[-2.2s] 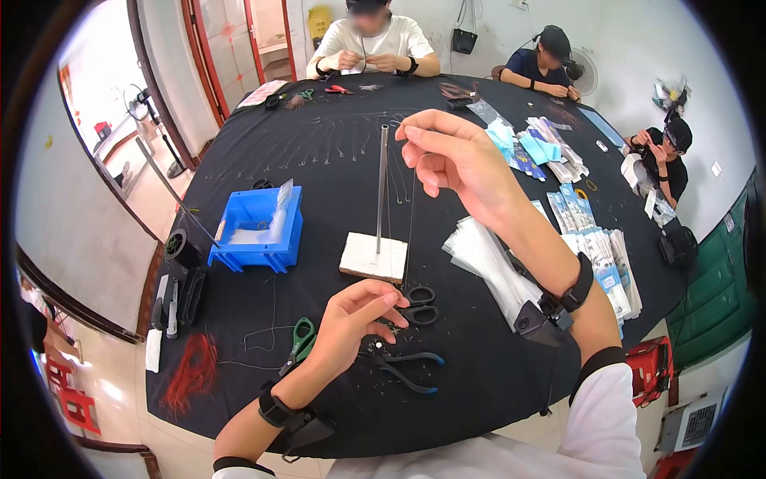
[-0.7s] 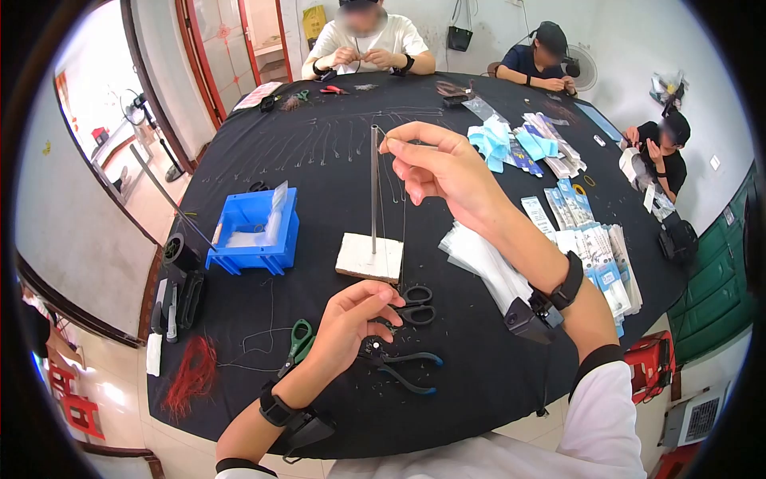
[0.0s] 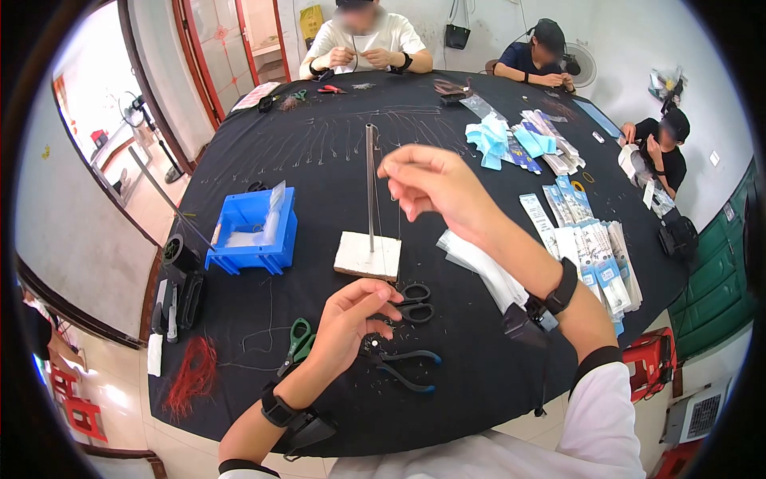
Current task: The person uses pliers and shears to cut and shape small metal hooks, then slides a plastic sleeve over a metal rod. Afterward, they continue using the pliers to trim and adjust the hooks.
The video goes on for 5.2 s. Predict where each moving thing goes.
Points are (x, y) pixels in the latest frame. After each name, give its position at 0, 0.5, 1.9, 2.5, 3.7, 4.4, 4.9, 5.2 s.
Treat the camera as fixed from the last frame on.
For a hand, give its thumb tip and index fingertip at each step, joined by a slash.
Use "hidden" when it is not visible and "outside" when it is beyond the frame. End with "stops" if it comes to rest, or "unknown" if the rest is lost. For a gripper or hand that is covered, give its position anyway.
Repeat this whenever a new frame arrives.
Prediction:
clear plastic sleeve: hidden hidden (270, 215) (269, 216) (334, 235) (336, 223) (317, 103) (351, 108)
fishing line with hook: (399, 222) (379, 192) (360, 188) (360, 189) (368, 190) stops
left hand: (381, 291)/(390, 294) (350, 275)/(353, 259) (260, 226)/(260, 226) (258, 236)/(256, 238) (316, 215)/(322, 222) (348, 233)/(350, 240) (341, 115)/(344, 128) (372, 137)/(371, 138)
right hand: (389, 169)/(380, 177) (387, 247)/(382, 254) (382, 248)/(377, 253) (384, 248)/(379, 252) (388, 260)/(391, 269) (382, 256)/(379, 262) (383, 254)/(385, 263) (385, 251)/(384, 258)

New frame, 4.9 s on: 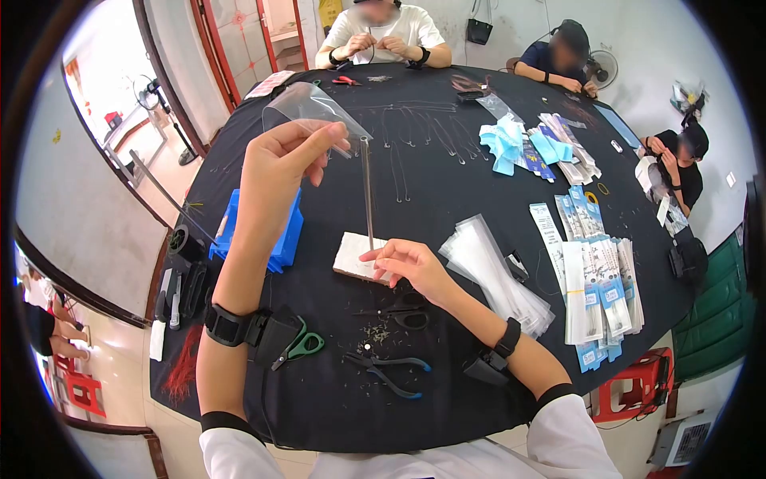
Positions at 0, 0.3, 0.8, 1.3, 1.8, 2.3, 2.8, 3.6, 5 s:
clear plastic sleeve: (311, 111) (346, 117) (369, 159) (365, 168) (365, 173) (363, 172) (365, 174) (372, 181) (373, 190)
left hand: (335, 125)/(340, 137) (367, 149)/(367, 148) (388, 214)/(385, 194) (385, 231)/(385, 225) (385, 237)/(384, 233) (386, 235)/(385, 232) (385, 237)/(382, 235) (387, 238)/(385, 237) (389, 243)/(387, 241)
right hand: (381, 261)/(382, 270) (383, 258)/(382, 265) (394, 241)/(391, 248) (393, 240)/(386, 247) (390, 241)/(384, 249) (393, 242)/(382, 252) (393, 243)/(383, 253) (412, 249)/(400, 263) (370, 145)/(378, 142)

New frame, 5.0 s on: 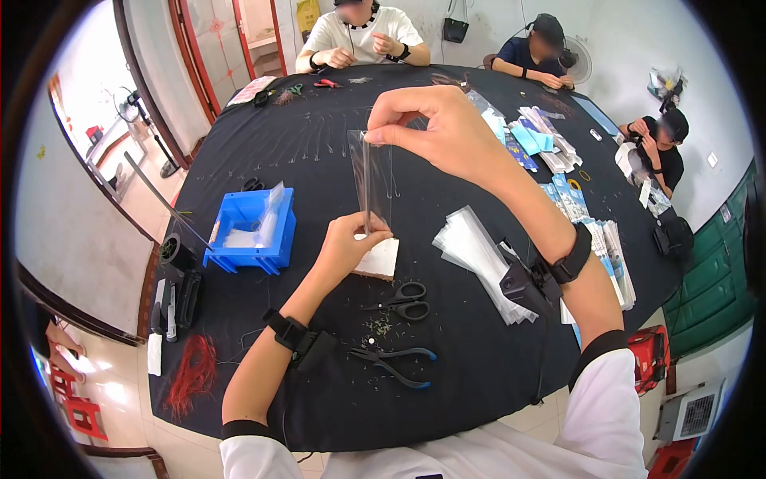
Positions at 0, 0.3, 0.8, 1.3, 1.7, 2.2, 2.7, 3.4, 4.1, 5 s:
clear plastic sleeve: (371, 183) (374, 178) (371, 123) (448, 37) (529, 221) (488, 263) hidden hidden hidden hidden
stack of clear plastic sleeves: (483, 265) (483, 265) (483, 265) (483, 265) (483, 265) (483, 265) (481, 267) (513, 238) (494, 236) (490, 236)
fishing line with hook: (375, 183) (378, 179) (379, 123) hidden hidden hidden hidden hidden hidden hidden
left hand: (386, 236)/(384, 235) (386, 234)/(385, 234) (387, 197)/(383, 196) (425, 86)/(422, 79) (477, 184)/(478, 175) (425, 279)/(427, 254) (293, 321)/(291, 304) (293, 326)/(292, 313) (287, 318)/(291, 308) (290, 315)/(290, 306)
right hand: (373, 138)/(379, 135) (377, 130)/(381, 129) (370, 37)/(373, 36) unknown

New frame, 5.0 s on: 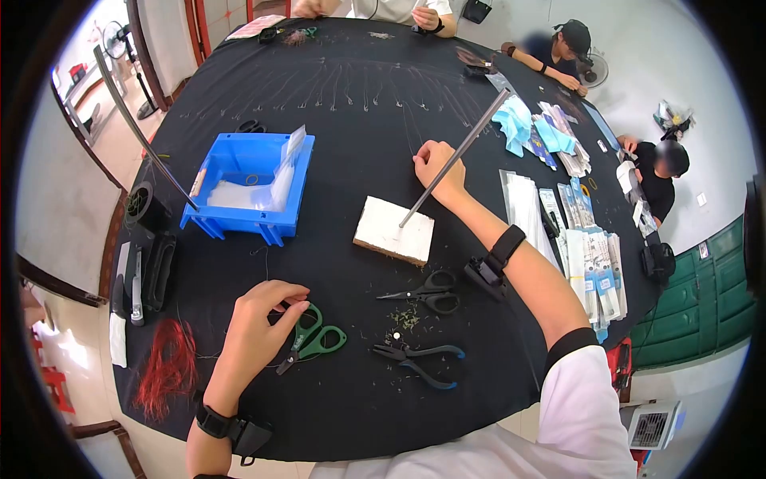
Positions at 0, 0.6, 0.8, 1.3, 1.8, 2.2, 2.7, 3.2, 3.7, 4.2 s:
fishing line with hook: (415, 129) (463, 192) (480, 240) (458, 279) (451, 278) (427, 263) (429, 261) (467, 273) (506, 286) (488, 279)
left hand: (304, 306)/(303, 293) (312, 314)/(319, 291) (383, 352)/(406, 311) (451, 340)/(456, 327) (437, 348)/(439, 342) (433, 343)/(430, 337) (431, 337)/(429, 333) (444, 387)/(451, 371) (443, 338)/(455, 308) (423, 325)/(441, 296)
right hand: (417, 157)/(424, 159) (494, 233)/(498, 231) (512, 286)/(511, 276) (483, 359)/(485, 345) (470, 240)/(469, 242) (422, 171)/(423, 169) (418, 166)/(420, 165) (489, 192)/(486, 188) (467, 342)/(459, 325) (437, 368)/(420, 368)

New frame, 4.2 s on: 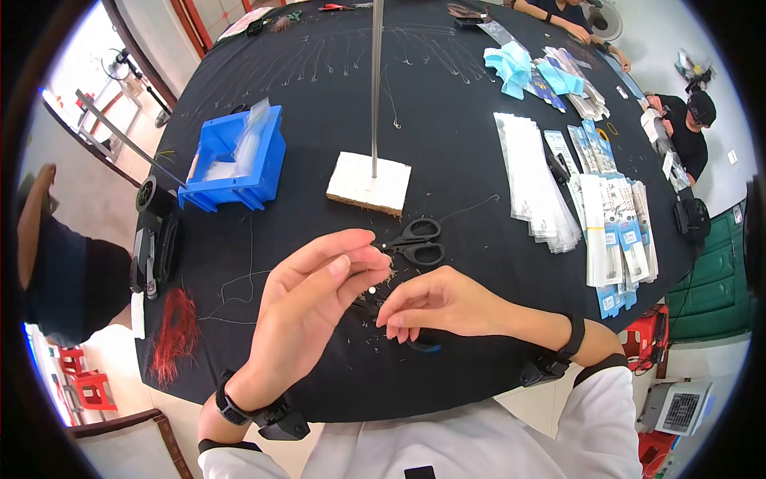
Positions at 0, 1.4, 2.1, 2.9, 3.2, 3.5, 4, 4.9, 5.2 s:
green-handled shears: hidden (281, 288) (325, 315) (331, 276) (305, 272) (346, 295) (328, 287) (356, 308) (338, 295)
fishing line with hook: (445, 218) (423, 222) (437, 221) (440, 221) (441, 222) (439, 238) stops
left hand: (335, 262)/(365, 233) (292, 287)/(273, 278) (337, 303)/(312, 232) (356, 299)/(344, 248) (329, 267)/(347, 271) (379, 291)/(394, 306) (354, 269)/(376, 283) (347, 269)/(403, 298) (312, 259)/(379, 280)
right hand: (393, 322)/(379, 323) (390, 307)/(403, 305) (387, 338)/(393, 330) (392, 308)/(393, 305) (416, 297)/(426, 291) (387, 345)/(402, 338) (401, 346)/(430, 335) (401, 318)/(396, 312) (411, 327)/(407, 324)

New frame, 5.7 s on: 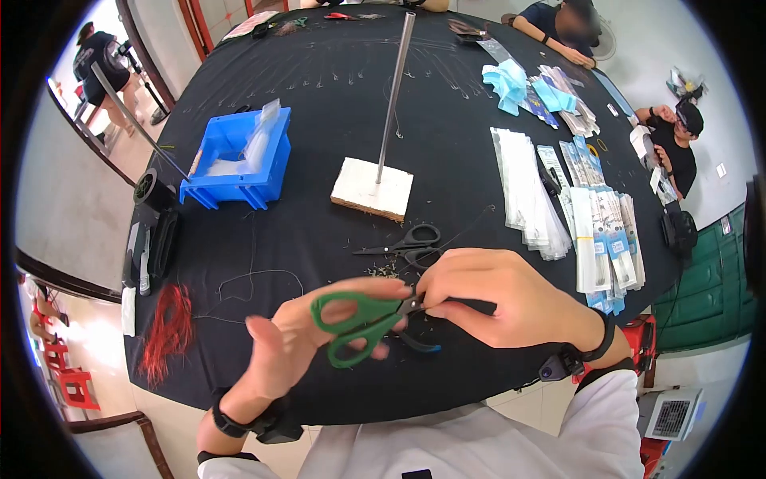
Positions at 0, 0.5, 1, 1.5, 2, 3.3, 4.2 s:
green-handled shears: (369, 321) (373, 314) (385, 333) (395, 356) (379, 316) (369, 331) (356, 306)
fishing line with hook: (455, 237) (449, 256) (450, 257) (461, 245) (447, 250) (460, 258) (454, 251)
left hand: (241, 296)/(393, 291) (373, 301)/(398, 325) (403, 337)/(392, 344) (408, 363)/(407, 370) (393, 322)/(384, 328) (394, 323)/(404, 323) (379, 308)/(385, 308)
right hand: (441, 312)/(437, 308) (449, 293)/(452, 287) (435, 337)/(429, 324) (427, 328)/(424, 321) (445, 337)/(435, 327) (440, 323)/(436, 315) (421, 310)/(413, 300)

